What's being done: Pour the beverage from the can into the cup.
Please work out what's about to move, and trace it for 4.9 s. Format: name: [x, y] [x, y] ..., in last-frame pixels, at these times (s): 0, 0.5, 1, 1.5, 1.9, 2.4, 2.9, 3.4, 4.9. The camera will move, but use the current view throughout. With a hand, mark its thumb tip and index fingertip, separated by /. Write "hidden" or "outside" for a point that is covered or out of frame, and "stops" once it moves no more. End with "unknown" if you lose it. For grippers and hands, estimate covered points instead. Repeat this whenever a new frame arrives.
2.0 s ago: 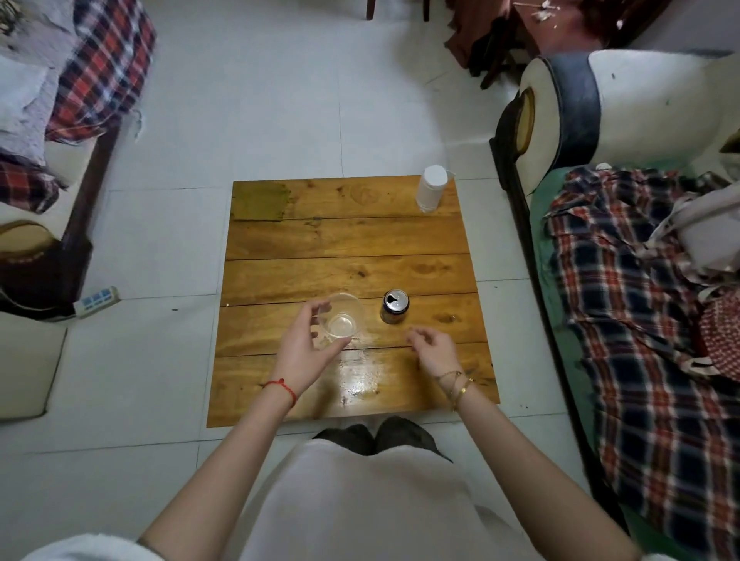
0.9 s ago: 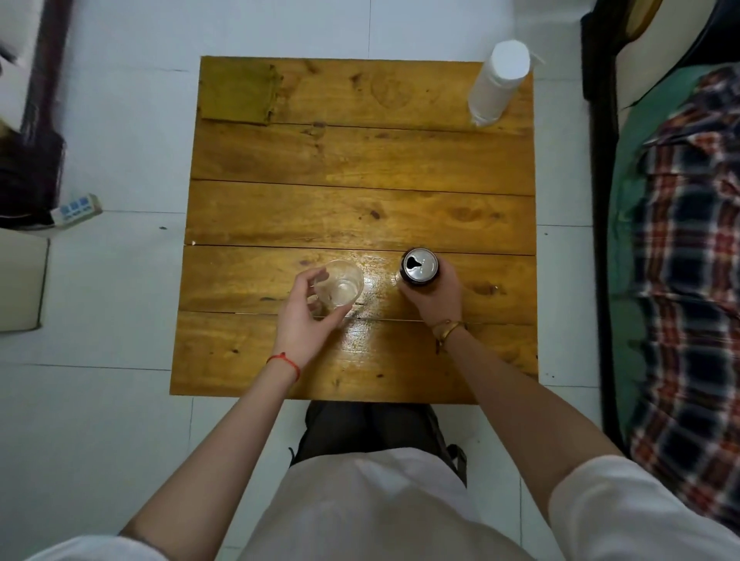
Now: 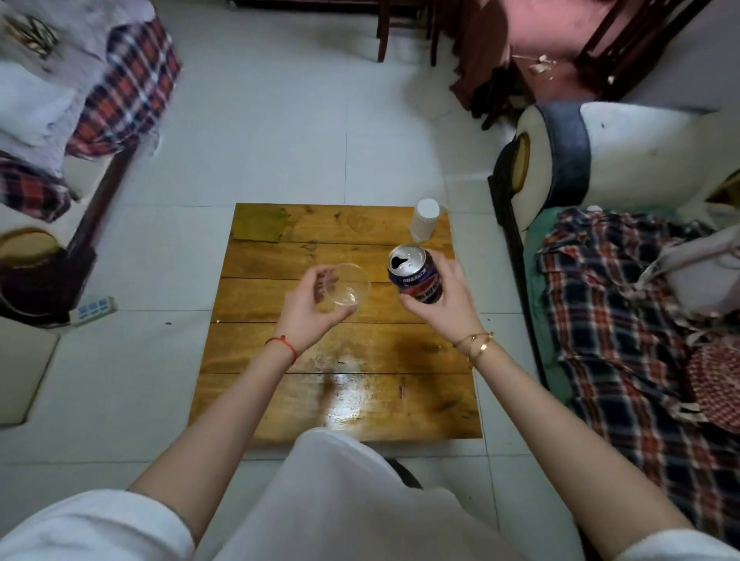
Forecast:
clear plastic cup: [345, 287] [332, 277] [318, 273] [314, 269] stops
blue Pepsi can: [414, 273] [391, 250] [372, 235] [370, 221] [372, 220] stops
left hand: [358, 310]/[337, 270] [346, 301]/[326, 256] [332, 296]/[311, 250] [329, 291]/[308, 248] [329, 291]/[305, 249] [331, 291]/[308, 249] stops
right hand: [400, 298]/[419, 254] [381, 284]/[392, 225] [372, 265]/[375, 201] [373, 248]/[373, 186] [375, 247]/[373, 185] stops

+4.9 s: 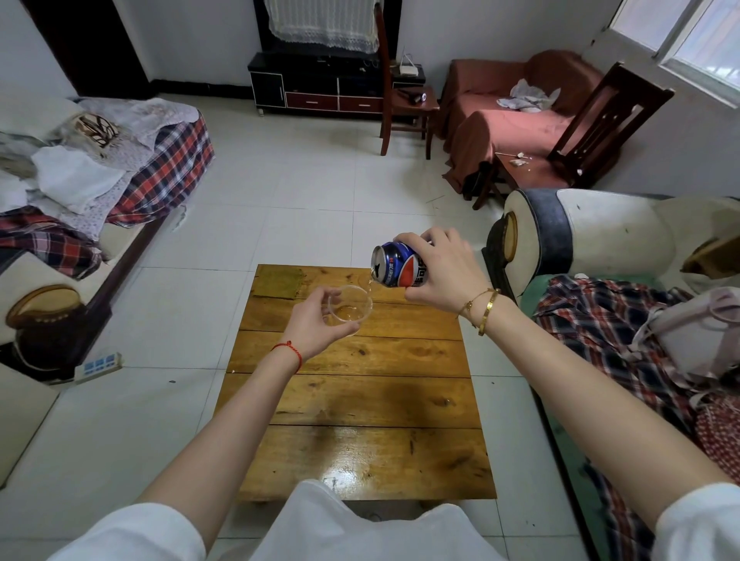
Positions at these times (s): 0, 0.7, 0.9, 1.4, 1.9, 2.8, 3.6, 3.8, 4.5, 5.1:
clear plastic cup: [348, 307] [347, 306] [347, 307] [345, 309] [345, 311] [351, 312] [357, 310] stops
left hand: [361, 325]/[341, 291] [360, 325]/[339, 292] [359, 326]/[339, 293] [358, 328]/[337, 294] [358, 330]/[338, 296] [364, 330]/[343, 297] [369, 330]/[348, 296] [370, 329]/[349, 295] [371, 326]/[350, 292] [375, 329]/[356, 297]

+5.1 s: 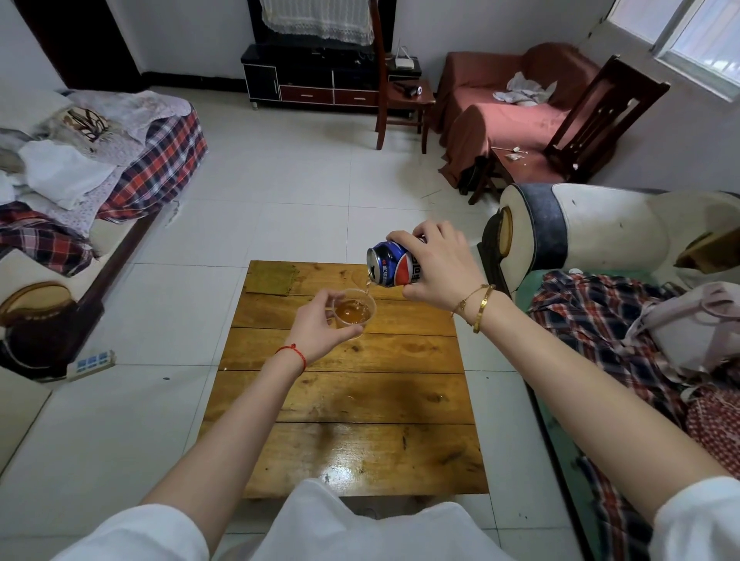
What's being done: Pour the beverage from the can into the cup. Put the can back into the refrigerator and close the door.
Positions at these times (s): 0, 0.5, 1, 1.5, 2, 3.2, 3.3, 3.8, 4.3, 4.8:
clear plastic cup: [351, 310] [347, 320] [322, 332] [314, 373] [320, 387] stops
blue Pepsi can: [395, 264] [386, 285] [394, 324] [395, 369] [396, 382] [396, 382] [396, 380] [385, 369] [302, 397] outside
left hand: [364, 327]/[345, 295] [360, 336]/[339, 304] [336, 342]/[316, 318] [326, 382]/[308, 362] [333, 394]/[314, 375] [376, 400]/[382, 401] [376, 397]/[381, 398] [365, 380]/[373, 385] [285, 417]/[300, 420] outside
right hand: [400, 284]/[394, 235] [380, 311]/[388, 267] [378, 343]/[397, 315] [378, 378]/[397, 363] [380, 391]/[400, 374] [391, 395]/[404, 377] [392, 392]/[404, 374] [386, 380]/[397, 351] [318, 401]/[312, 371] outside/[53, 546]

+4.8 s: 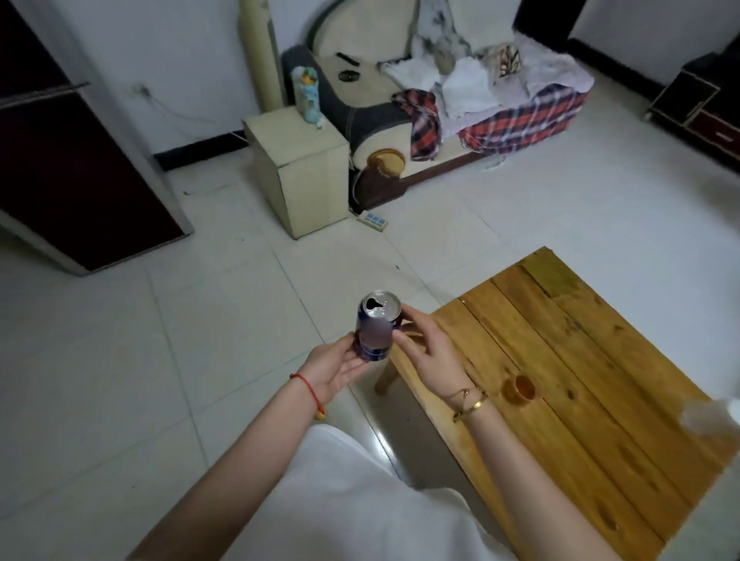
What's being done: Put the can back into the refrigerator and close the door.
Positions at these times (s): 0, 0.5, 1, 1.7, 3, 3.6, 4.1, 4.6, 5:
blue Pepsi can: [377, 325] [160, 302] outside outside outside outside outside stops
dark red upper refrigerator door: [29, 46] [29, 46] [29, 46] [29, 46] [29, 46] [29, 46] outside outside outside
left hand: [357, 336]/[366, 346] [146, 319]/[162, 327] outside/[16, 290] outside outside outside outside outside outside
right hand: [392, 332]/[395, 304] [170, 301]/[171, 277] [3, 251]/outside outside outside outside outside outside outside

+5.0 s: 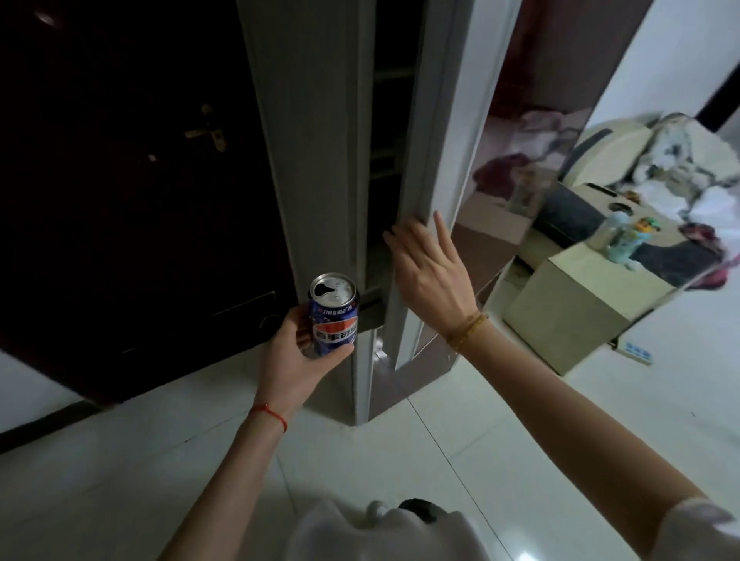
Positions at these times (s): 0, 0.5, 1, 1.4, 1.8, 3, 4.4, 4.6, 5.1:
blue Pepsi can: [333, 313] [441, 312] [566, 335] [697, 351] outside outside outside outside outside
dark red upper refrigerator door: [509, 156] [572, 202] [645, 215] [670, 195] [683, 181] [676, 109] [677, 112] [682, 110] [720, 122]
left hand: [353, 352]/[321, 310] [445, 358]/[433, 300] [560, 384]/[556, 319] [694, 402]/[665, 333] outside outside outside outside outside
right hand: [406, 256]/[396, 232] [537, 304]/[555, 262] [697, 343]/outside outside outside outside outside outside outside

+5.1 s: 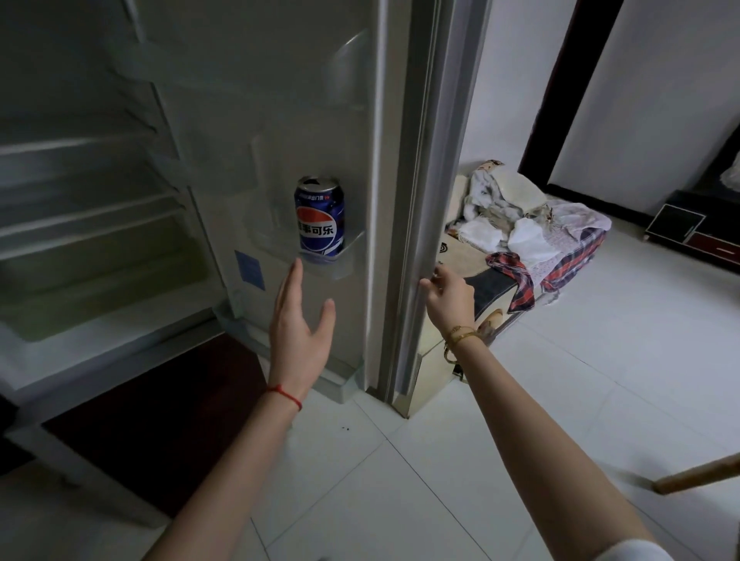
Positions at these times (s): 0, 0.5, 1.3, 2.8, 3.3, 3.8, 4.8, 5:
dark red upper refrigerator door: [312, 179] [297, 232] [59, 272] outside outside outside stops
left hand: [332, 299]/[297, 256] [273, 350]/[221, 309] [27, 452]/[3, 406] outside outside outside [8, 475]/[49, 436] [73, 514]/[113, 476]
right hand: [426, 281]/[422, 274] [364, 340]/[368, 325] [71, 456]/[102, 359] outside outside outside [89, 540]/[151, 499] outside

